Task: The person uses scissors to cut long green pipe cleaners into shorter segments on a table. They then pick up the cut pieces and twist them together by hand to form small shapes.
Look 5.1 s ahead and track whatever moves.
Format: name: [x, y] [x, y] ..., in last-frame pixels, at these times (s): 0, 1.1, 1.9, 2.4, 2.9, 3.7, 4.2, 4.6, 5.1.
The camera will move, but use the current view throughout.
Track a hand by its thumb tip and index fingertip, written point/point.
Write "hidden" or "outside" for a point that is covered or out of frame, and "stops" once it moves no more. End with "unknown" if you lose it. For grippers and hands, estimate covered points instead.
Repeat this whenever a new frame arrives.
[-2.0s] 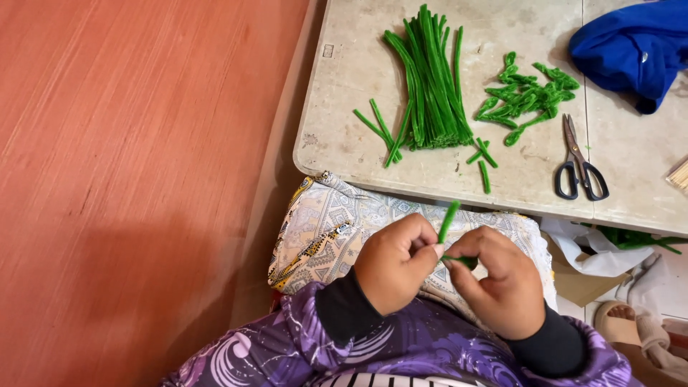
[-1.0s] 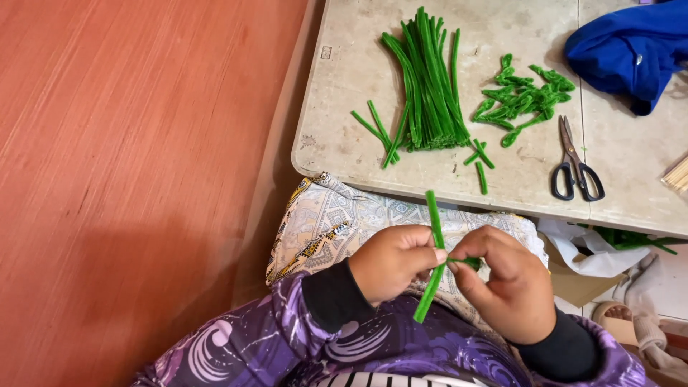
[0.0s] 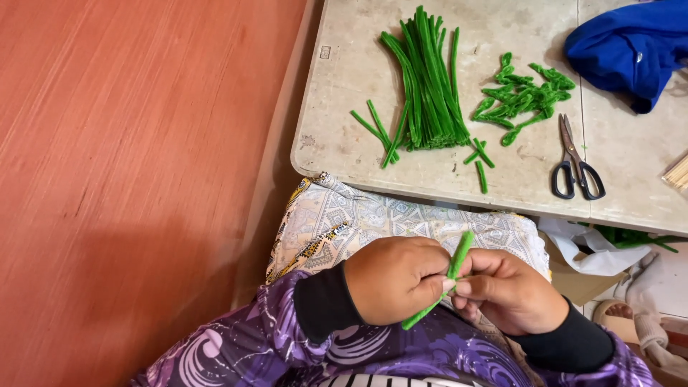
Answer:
twisted green pipe cleaner shape: [451, 277] [452, 269] [450, 254] [444, 250] [443, 254] [438, 263] [442, 255] stops
left hand: [449, 281]/[440, 282] [453, 263]/[429, 272] [452, 253]/[441, 257] [445, 249]/[431, 256] [433, 258]/[423, 259] [434, 264]/[426, 261] [435, 248]/[433, 248] [433, 253]/[428, 256] [439, 251]/[433, 252]
right hand: [459, 288]/[455, 289] [460, 278]/[467, 281] [458, 262]/[459, 269] [454, 262]/[452, 266] [451, 265]/[446, 267] [450, 255]/[447, 250] [450, 264]/[449, 262] [444, 264]/[446, 266] [438, 268]/[435, 263]

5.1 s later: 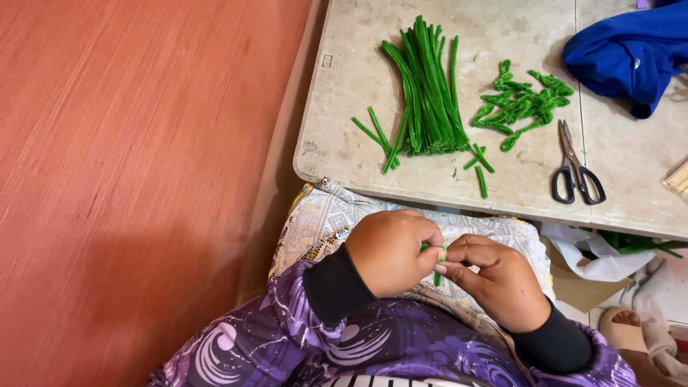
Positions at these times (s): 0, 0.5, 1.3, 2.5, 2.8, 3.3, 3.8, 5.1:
twisted green pipe cleaner shape: [441, 257] [450, 246] [444, 244] [453, 234] [451, 229] [455, 220] [457, 220] [451, 235]
left hand: [437, 252]/[432, 253] [434, 240]/[435, 241] [446, 240]/[448, 236] [444, 236]/[436, 245] [438, 226]/[438, 231] [454, 220]/[454, 210] [455, 221]/[452, 212] [441, 245]/[430, 250]
right hand: [437, 269]/[434, 265] [450, 255]/[453, 264] [448, 250]/[440, 249] [461, 236]/[462, 236] [464, 231]/[464, 235] [465, 229]/[461, 228] [462, 229]/[460, 229] [456, 242]/[450, 236]

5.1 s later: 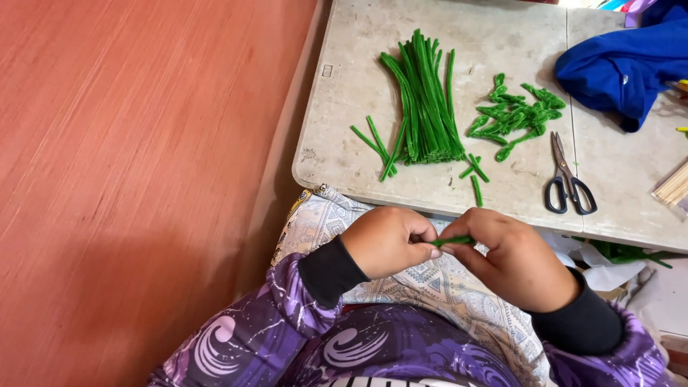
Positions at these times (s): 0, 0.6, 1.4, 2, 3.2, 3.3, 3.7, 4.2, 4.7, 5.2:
twisted green pipe cleaner shape: [446, 241] [439, 243] [455, 253] [462, 251] [458, 289] [457, 294] [479, 285] [477, 293] [477, 272] [475, 271]
left hand: [436, 251]/[426, 255] [444, 252]/[430, 253] [448, 257]/[448, 261] [441, 240]/[438, 250] [457, 272]/[440, 278] [452, 277]/[435, 284] [460, 291]/[447, 295] [454, 288]/[441, 293] [456, 268]/[456, 272] [453, 273]/[447, 278]
right hand: [451, 248]/[445, 242] [451, 241]/[446, 235] [460, 258]/[460, 254] [492, 247]/[467, 246] [463, 287]/[457, 286] [460, 288]/[458, 288] [471, 295]/[474, 298] [465, 297]/[464, 297] [531, 256]/[471, 261] [480, 291]/[476, 269]

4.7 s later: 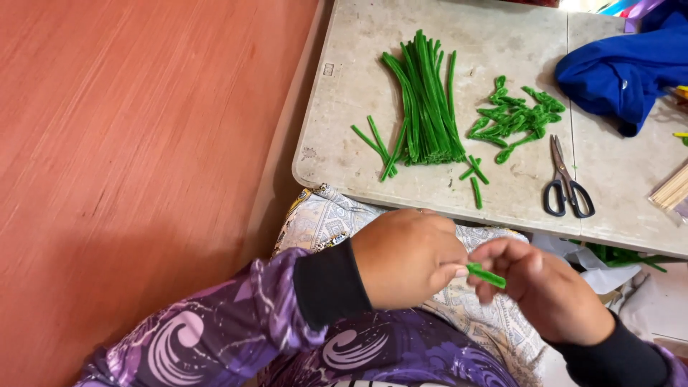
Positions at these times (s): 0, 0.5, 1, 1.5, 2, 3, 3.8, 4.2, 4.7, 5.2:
twisted green pipe cleaner shape: [479, 273] [477, 272] [481, 283] [460, 284] [482, 276] [478, 291] [473, 285] [466, 280] [468, 233] [478, 229]
left hand: [458, 269]/[458, 273] [456, 274]/[449, 279] [464, 281]/[450, 288] [452, 280]/[442, 287] [461, 274]/[455, 284] [471, 294]/[453, 301] [457, 276]/[442, 283] [449, 278]/[438, 282] [472, 219]/[472, 210] [465, 204]/[480, 204]
right hand: [534, 258]/[473, 262] [481, 292]/[478, 270] [516, 303]/[479, 259] [467, 293]/[466, 282] [511, 253]/[470, 278] [491, 296]/[488, 282] [480, 292]/[477, 301] [458, 298]/[454, 272] [475, 249]/[476, 250] [474, 250]/[473, 251]

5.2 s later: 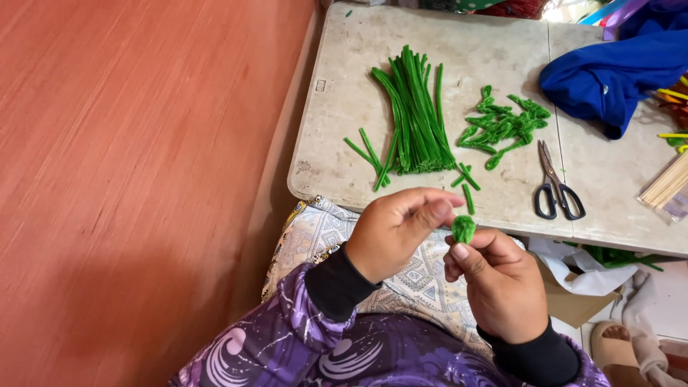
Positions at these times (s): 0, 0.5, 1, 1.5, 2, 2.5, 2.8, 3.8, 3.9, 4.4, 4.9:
twisted green pipe cleaner shape: [462, 230] [463, 229] [452, 225] [451, 222] [455, 213] [451, 224] [482, 178] hidden hidden hidden hidden
longer green pipe cleaner segment: [389, 160] [389, 160] [389, 160] [389, 160] [389, 160] [389, 160] [389, 160] [389, 160] [391, 155] [379, 139] [445, 209]
short green pipe cleaner segment: [469, 177] [469, 177] [469, 177] [469, 177] [469, 177] [469, 177] [469, 177] [490, 165] [486, 164] [502, 178] [430, 214]
left hand: [443, 206]/[461, 206] [468, 225]/[466, 220] [464, 211]/[448, 216] [463, 205]/[457, 209] [470, 223]/[465, 212] [462, 211]/[452, 215] [418, 219]/[406, 169] [376, 188]/[372, 182] [384, 188]/[377, 175] [371, 172]/[368, 171] [408, 247]/[408, 242]
right hand: [459, 251]/[459, 252] [457, 248]/[461, 252] [478, 243]/[452, 233] [458, 237]/[446, 233] [453, 239]/[450, 244] [450, 241]/[448, 246] [476, 193]/[476, 195] [486, 174]/[489, 176] [482, 179]/[490, 175] [487, 185]/[491, 184] [436, 236]/[437, 222]

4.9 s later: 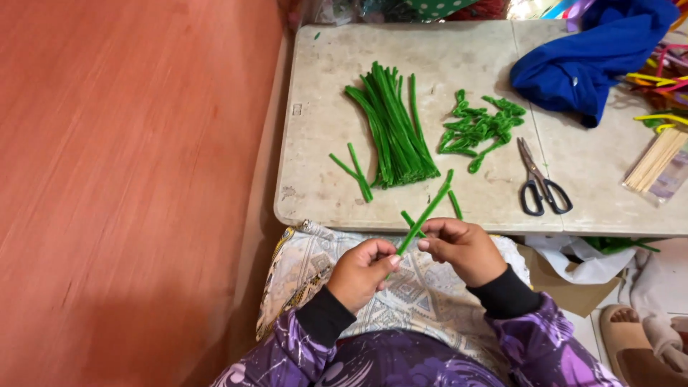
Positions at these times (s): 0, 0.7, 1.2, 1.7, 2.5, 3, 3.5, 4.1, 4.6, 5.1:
longer green pipe cleaner segment: [423, 220] [413, 271] [412, 266] [403, 260] [406, 264] [411, 277] [401, 275] [395, 274] [395, 270] [401, 272]
short green pipe cleaner segment: [413, 225] [405, 269] [405, 267] [399, 263] [400, 261] [404, 273] [393, 273] [395, 274] [391, 271] [395, 288]
left hand: [396, 259]/[395, 254] [415, 270]/[410, 258] [410, 258]/[407, 252] [404, 255]/[401, 253] [407, 258]/[409, 253] [416, 267]/[414, 258] [415, 265]/[411, 256] [411, 264]/[407, 254] [408, 261]/[403, 258] [409, 264]/[402, 268]
right hand: [423, 245]/[422, 231] [420, 260]/[421, 259] [428, 263]/[418, 258] [427, 268]/[426, 253] [429, 261]/[430, 255] [423, 262]/[429, 263] [424, 271]/[424, 261] [443, 253]/[432, 247] [428, 270]/[422, 267] [417, 266]/[412, 255]

